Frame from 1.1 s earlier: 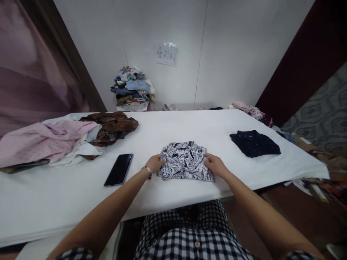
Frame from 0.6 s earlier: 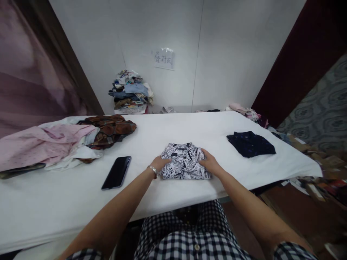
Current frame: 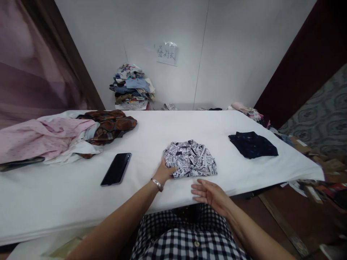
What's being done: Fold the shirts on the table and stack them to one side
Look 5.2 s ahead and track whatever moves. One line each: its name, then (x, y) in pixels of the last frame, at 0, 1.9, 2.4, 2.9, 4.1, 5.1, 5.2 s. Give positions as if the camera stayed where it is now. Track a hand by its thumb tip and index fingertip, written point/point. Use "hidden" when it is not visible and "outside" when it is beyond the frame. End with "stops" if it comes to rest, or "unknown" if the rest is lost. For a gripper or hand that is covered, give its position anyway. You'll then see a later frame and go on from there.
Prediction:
black and white patterned shirt: (190, 159) hidden hidden hidden hidden (251, 146) (251, 146)
left hand: (180, 166)/(172, 156) (177, 151)/(179, 151) (179, 150)/(181, 150) unknown

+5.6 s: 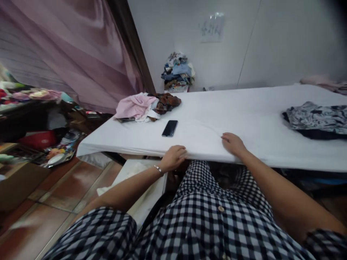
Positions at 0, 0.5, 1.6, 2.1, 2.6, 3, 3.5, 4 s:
pink dotted shirt: (136, 106) (136, 106) (135, 105) (155, 95) (182, 81) (240, 123) (236, 122) (240, 128)
left hand: (186, 157)/(188, 154) (186, 148)/(187, 144) (134, 100)/(128, 102) unknown

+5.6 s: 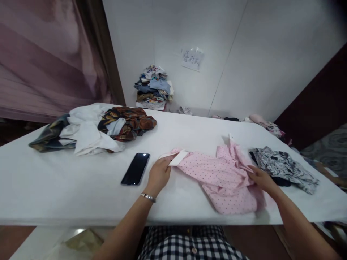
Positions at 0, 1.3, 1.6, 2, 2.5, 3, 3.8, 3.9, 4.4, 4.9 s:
pink dotted shirt: (225, 177) (224, 148) (217, 162) (214, 166) (216, 166) (213, 165) (215, 166) (215, 165) (215, 166) (209, 176)
left hand: (168, 167)/(175, 159) (111, 135)/(114, 136) (172, 156)/(171, 162) (189, 163)/(187, 168) (167, 169)/(164, 165) (163, 171)/(156, 164) (152, 160)/(146, 159) (162, 160)/(158, 160) (188, 161)/(185, 153) (189, 173)/(200, 161)
right hand: (249, 171)/(247, 167) (233, 121)/(231, 119) (206, 170)/(201, 163) (202, 195)/(193, 182) (202, 190)/(195, 180) (201, 192)/(199, 180) (201, 190)/(194, 180) (202, 189)/(194, 180) (201, 182)/(195, 181) (193, 150)/(187, 145)

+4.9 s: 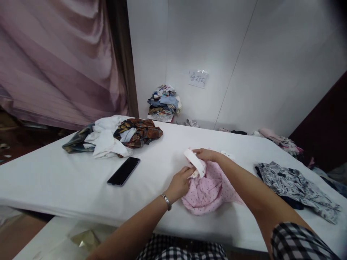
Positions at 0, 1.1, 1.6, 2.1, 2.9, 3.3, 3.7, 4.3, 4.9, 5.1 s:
pink dotted shirt: (207, 186) (203, 160) (198, 154) (200, 173) (216, 106) (201, 162) (201, 158) (204, 160) (208, 162) (204, 162)
left hand: (187, 181)/(198, 170) (181, 146)/(180, 148) (166, 111)/(168, 116) (208, 131)/(209, 128) (191, 123)/(184, 107) (188, 156)/(184, 152) (182, 169)/(179, 173) (191, 124)/(189, 127) (186, 155)/(180, 154) (186, 164)/(184, 166)
right hand: (193, 159)/(188, 154) (230, 113)/(234, 114) (233, 130)/(231, 128) (204, 150)/(201, 146) (303, 50)/(312, 40) (248, 167)/(253, 164) (244, 169)/(252, 166) (248, 174)/(255, 169) (248, 171)/(254, 161) (243, 176)/(248, 167)

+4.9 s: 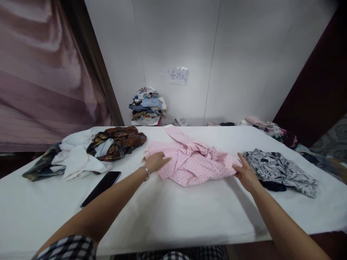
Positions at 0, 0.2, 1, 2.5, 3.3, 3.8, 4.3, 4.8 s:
pink dotted shirt: (192, 162) (189, 163) (193, 158) (191, 179) (189, 178) (192, 135) (192, 129) (204, 168)
left hand: (170, 159)/(165, 160) (172, 169)/(170, 171) (158, 114)/(157, 114) (137, 189)/(132, 191) unknown
right hand: (232, 165)/(237, 153) (228, 171)/(234, 160) (246, 161)/(249, 152) (248, 179)/(260, 172) (244, 172)/(244, 166) (242, 110)/(244, 105) (256, 128)/(256, 124) (249, 176)/(247, 172)

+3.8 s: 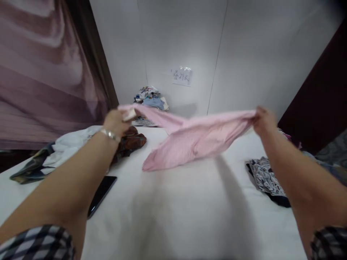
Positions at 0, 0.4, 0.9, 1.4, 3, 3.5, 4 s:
pink dotted shirt: (195, 139) (196, 133) (208, 176) (215, 177) (194, 178) (201, 167) (184, 82)
right hand: (251, 115)/(253, 109) (267, 135)/(268, 130) (256, 187)/(254, 182) (202, 194)/(198, 184) (276, 213)/(275, 204) (268, 173)/(270, 177) outside/(331, 74)

